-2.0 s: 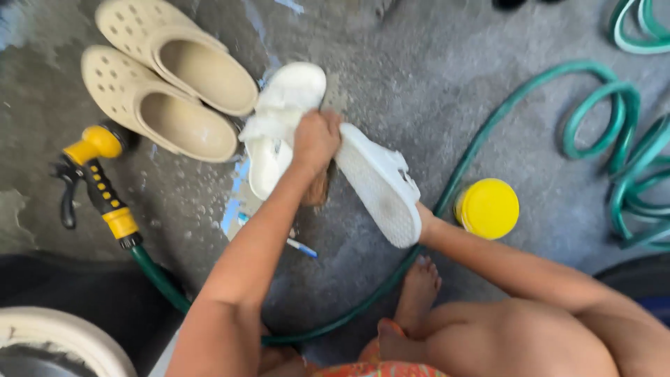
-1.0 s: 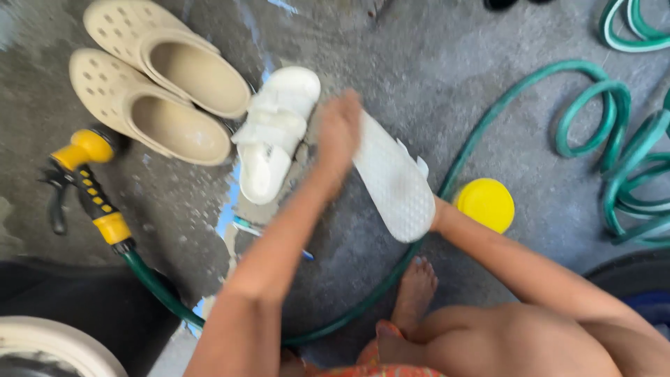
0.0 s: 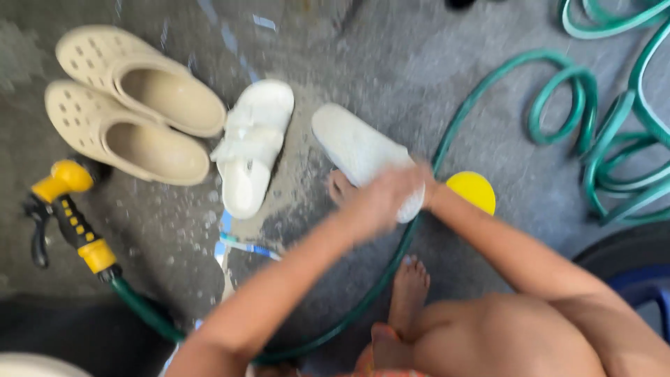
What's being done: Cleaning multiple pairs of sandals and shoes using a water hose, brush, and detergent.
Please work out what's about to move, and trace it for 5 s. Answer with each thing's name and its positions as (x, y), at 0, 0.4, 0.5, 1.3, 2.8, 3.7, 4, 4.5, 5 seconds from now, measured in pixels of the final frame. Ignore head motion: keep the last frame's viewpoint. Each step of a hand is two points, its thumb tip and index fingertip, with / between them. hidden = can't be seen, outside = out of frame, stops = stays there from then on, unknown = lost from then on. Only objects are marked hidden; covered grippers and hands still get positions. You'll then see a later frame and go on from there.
white two-strap sandal: (366, 157) (376, 161) (377, 152) (383, 172) (375, 169) (364, 151) (374, 149) (392, 141) (365, 133)
brown scrubbing cloth: (341, 188) (351, 207) (340, 212) (335, 213) (338, 211) (363, 185) (325, 179) (322, 155) (266, 238)
left hand: (407, 185)/(419, 173) (407, 218)/(430, 209) (415, 215)/(437, 208) (368, 171)/(381, 158) (385, 166)/(396, 154) (370, 219)/(394, 212) (365, 201)/(389, 178) (321, 112)/(329, 104) (246, 186)/(257, 186)
right hand: (383, 201)/(372, 189) (388, 201)/(378, 186) (387, 201)/(378, 185) (373, 214)/(361, 190) (369, 204)/(363, 176) (367, 199)/(356, 181) (366, 198)/(356, 183) (370, 162)/(368, 150) (341, 116)/(359, 84)

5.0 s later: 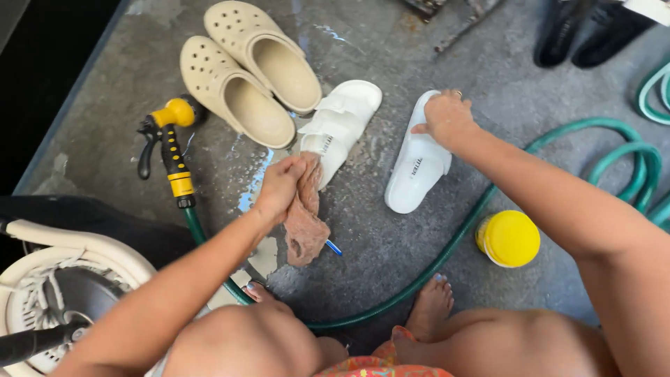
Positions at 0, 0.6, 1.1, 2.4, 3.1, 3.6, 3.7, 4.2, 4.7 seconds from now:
white two-strap sandal: (337, 129) (364, 108) (394, 170) (391, 161) (365, 198) (377, 187) (384, 187) (402, 194) (391, 193)
brown scrubbing cloth: (305, 214) (296, 189) (294, 189) (330, 175) (298, 189) (326, 197) (329, 196) (343, 212) (321, 198)
left hand: (306, 162)/(314, 166) (287, 136)/(291, 130) (352, 143)/(356, 129) (393, 202)/(425, 185) (385, 185)/(398, 181) (394, 195)/(409, 181) (385, 182)/(396, 170) (357, 149)/(362, 137) (385, 189)/(397, 174)
right hand: (405, 134)/(430, 112) (367, 126)/(366, 109) (389, 178)/(385, 181) (375, 213)/(364, 192) (375, 199)/(354, 189) (404, 203)/(391, 196) (401, 208)/(390, 198) (373, 233)/(381, 209) (374, 229)/(376, 198)

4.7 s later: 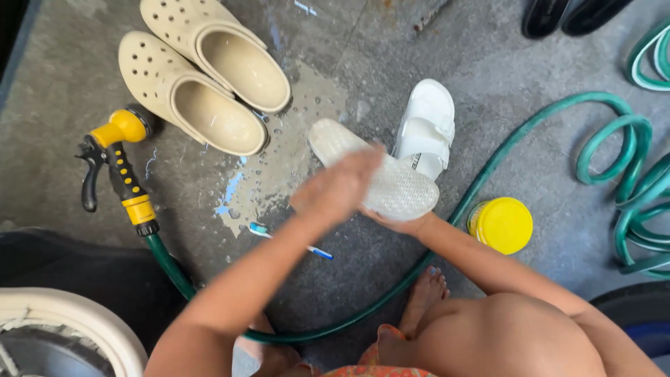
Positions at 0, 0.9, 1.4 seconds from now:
white two-strap sandal: (377, 176) (358, 164) (368, 162)
brown scrubbing cloth: (305, 196) (333, 189) (315, 185)
left hand: (370, 176)/(381, 157) (392, 216)/(418, 200) (363, 211)/(385, 202)
right hand: (365, 215)/(362, 183) (374, 205)/(372, 189) (367, 207)/(357, 188)

